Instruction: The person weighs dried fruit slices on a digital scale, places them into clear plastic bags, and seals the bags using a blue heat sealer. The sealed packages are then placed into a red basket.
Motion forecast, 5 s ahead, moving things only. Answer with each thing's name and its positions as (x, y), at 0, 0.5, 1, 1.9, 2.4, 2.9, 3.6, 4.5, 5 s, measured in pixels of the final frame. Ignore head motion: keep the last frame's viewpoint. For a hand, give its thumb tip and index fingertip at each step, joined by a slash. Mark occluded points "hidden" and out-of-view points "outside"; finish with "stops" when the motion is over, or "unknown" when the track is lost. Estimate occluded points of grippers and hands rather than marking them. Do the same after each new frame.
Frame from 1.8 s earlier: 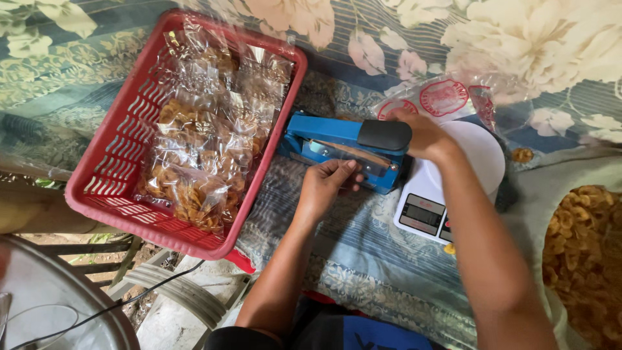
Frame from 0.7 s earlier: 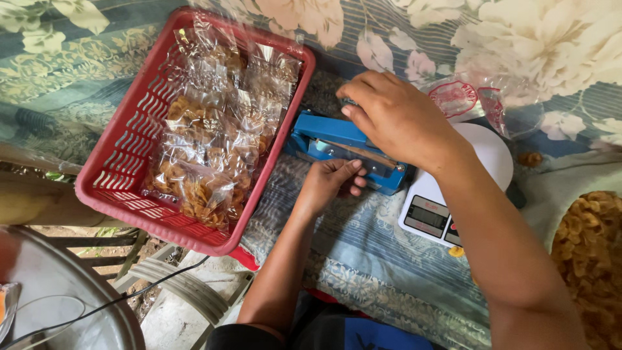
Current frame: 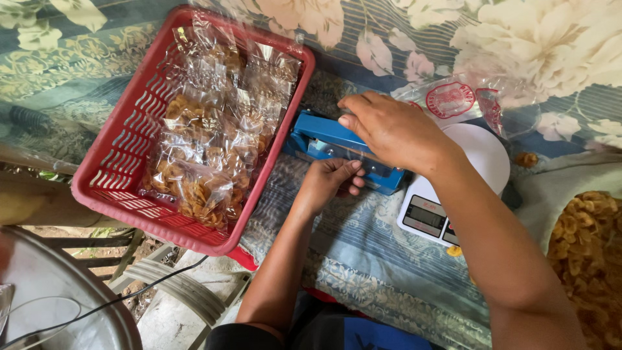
left hand: (355, 163)/(361, 173) (356, 164)/(361, 174) (354, 163)/(360, 173) (361, 177)/(354, 196) (387, 128)/(385, 97) (384, 129)/(380, 96) (385, 135)/(382, 101) (336, 162)/(343, 164) (357, 160)/(363, 168)
right hand: (348, 122)/(348, 107) (350, 131)/(349, 121) (352, 134)/(350, 123) (354, 136)/(349, 123) (374, 140)/(363, 119) (372, 140)/(363, 113) (371, 140)/(358, 113) (353, 130)/(357, 121) (357, 127)/(357, 119)

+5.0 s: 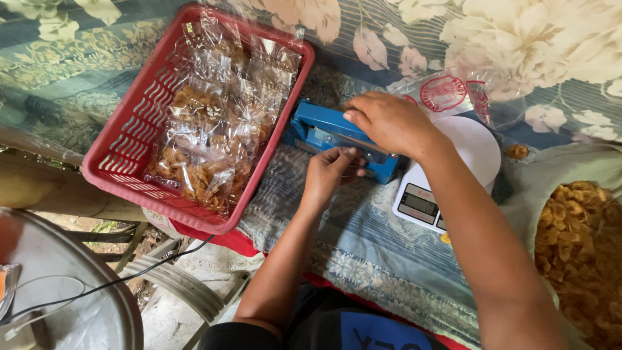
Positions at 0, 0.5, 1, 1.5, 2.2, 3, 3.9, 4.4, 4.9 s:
clear bag of dried fruit slices: (354, 147) (357, 141) (357, 143) (354, 144) (359, 143) (357, 143) (355, 144) (348, 143) (348, 122)
left hand: (352, 148)/(358, 156) (360, 140)/(369, 144) (362, 146)/(368, 152) (363, 148)/(368, 159) (360, 147)/(367, 156) (357, 146)/(363, 155) stops
right hand: (351, 113)/(352, 108) (346, 101)/(347, 92) (349, 106)/(350, 100) (350, 113)/(353, 105) (386, 119)/(386, 121) (389, 107)/(382, 109) (409, 62)/(411, 66) (341, 89)/(342, 82) (352, 106)/(346, 98)

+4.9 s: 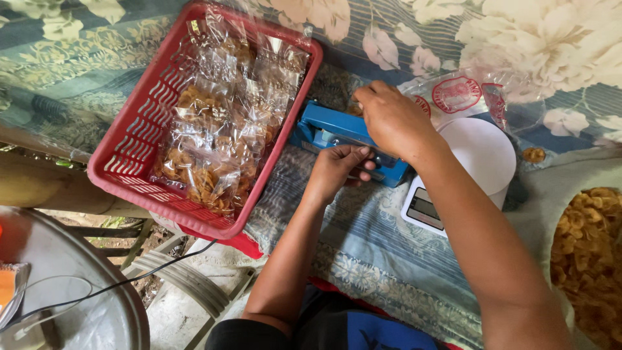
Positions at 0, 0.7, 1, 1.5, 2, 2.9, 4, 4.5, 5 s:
clear bag of dried fruit slices: (359, 122) (360, 119) (362, 119) (357, 118) (357, 117) (356, 118) (360, 117) (360, 141) (375, 147)
right hand: (364, 107)/(358, 98) (372, 111)/(361, 105) (375, 114)/(361, 107) (373, 115)/(364, 107) (373, 116)/(364, 107) (376, 116)/(365, 110) (373, 115)/(361, 109) (364, 91)/(353, 86) (419, 159)/(416, 129)

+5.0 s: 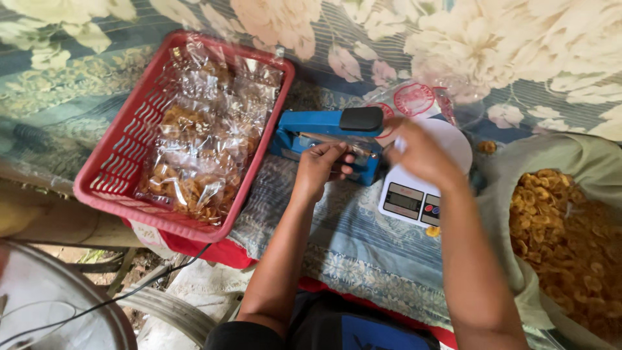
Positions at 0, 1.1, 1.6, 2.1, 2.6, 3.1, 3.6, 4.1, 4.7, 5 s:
clear bag of dried fruit slices: (348, 146) (434, 158) (420, 177) (416, 179) (395, 170) (236, 121) (220, 148) (222, 155) stops
pack of plastic bags with red logos: (413, 100) (413, 100) (413, 100) (413, 100) (413, 100) (413, 100) (413, 100) (413, 100) (408, 106) (401, 107)
left hand: (341, 143)/(349, 151) (435, 160)/(423, 131) (428, 162)/(433, 155) (426, 168)/(431, 158) (395, 165)/(397, 158) (196, 159)/(161, 138) (183, 159)/(154, 139) (398, 180)/(401, 162) (431, 107)/(428, 108) (425, 108)/(422, 110)
right hand: (387, 151)/(380, 125) (484, 149)/(474, 148) (437, 176)/(435, 161) (440, 172)/(435, 163) (426, 166)/(419, 162) (227, 124)/(226, 117) (212, 141)/(205, 115) (477, 78)/(470, 74) (443, 108)/(436, 99) (438, 97)/(442, 94)

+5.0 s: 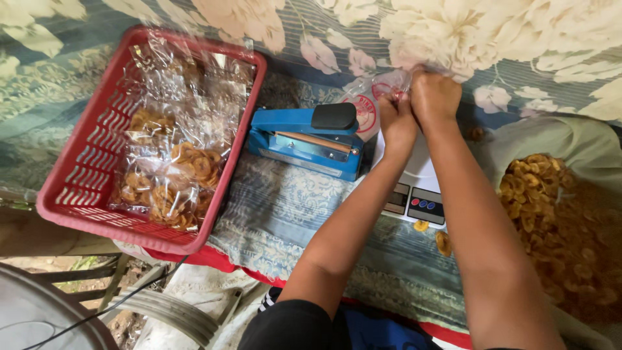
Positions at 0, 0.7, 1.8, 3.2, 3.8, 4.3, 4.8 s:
empty clear plastic bag: hidden hidden hidden (519, 85) (499, 93) (505, 96) (544, 92)
pack of plastic bags with red logos: (381, 95) (379, 94) (397, 97) (379, 100) stops
left hand: (404, 95)/(401, 97) (403, 103)/(400, 99) (400, 86)/(399, 77) (440, 126)/(437, 104) (458, 172)/(470, 155) (456, 181)/(471, 163) (450, 85)/(455, 83)
right hand: (417, 83)/(421, 79) (419, 92)/(421, 94) (424, 106)/(424, 100) (571, 89)/(568, 73) (545, 83)/(544, 75) (552, 86)/(548, 78) (547, 110)/(545, 102)

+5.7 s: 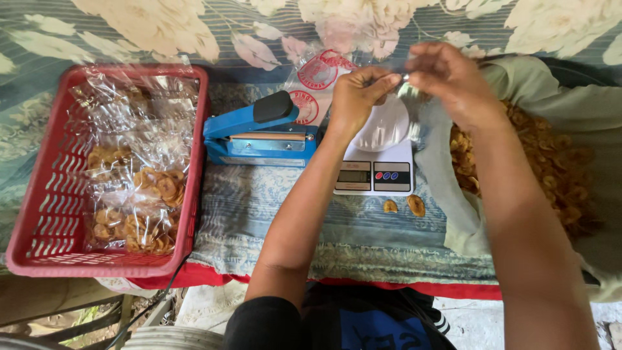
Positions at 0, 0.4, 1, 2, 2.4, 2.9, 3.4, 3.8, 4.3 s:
empty clear plastic bag: (406, 99) (404, 86) (423, 65) (410, 77) (412, 82) (420, 83) (436, 83) (456, 82) (450, 81)
left hand: (397, 77)/(397, 82) (400, 73)/(408, 74) (415, 75)/(397, 52) (413, 86)/(409, 53) (425, 70)/(420, 25) (404, 65)/(416, 45) (435, 62)/(427, 59) (458, 73)/(449, 68) (444, 67)/(431, 68)
right hand: (411, 78)/(414, 63) (414, 77)/(412, 81) (440, 83)/(448, 45) (426, 84)/(418, 73) (427, 87)/(422, 82) (452, 78)/(443, 68) (453, 92)/(441, 86) (463, 101)/(454, 95) (474, 142)/(472, 124)

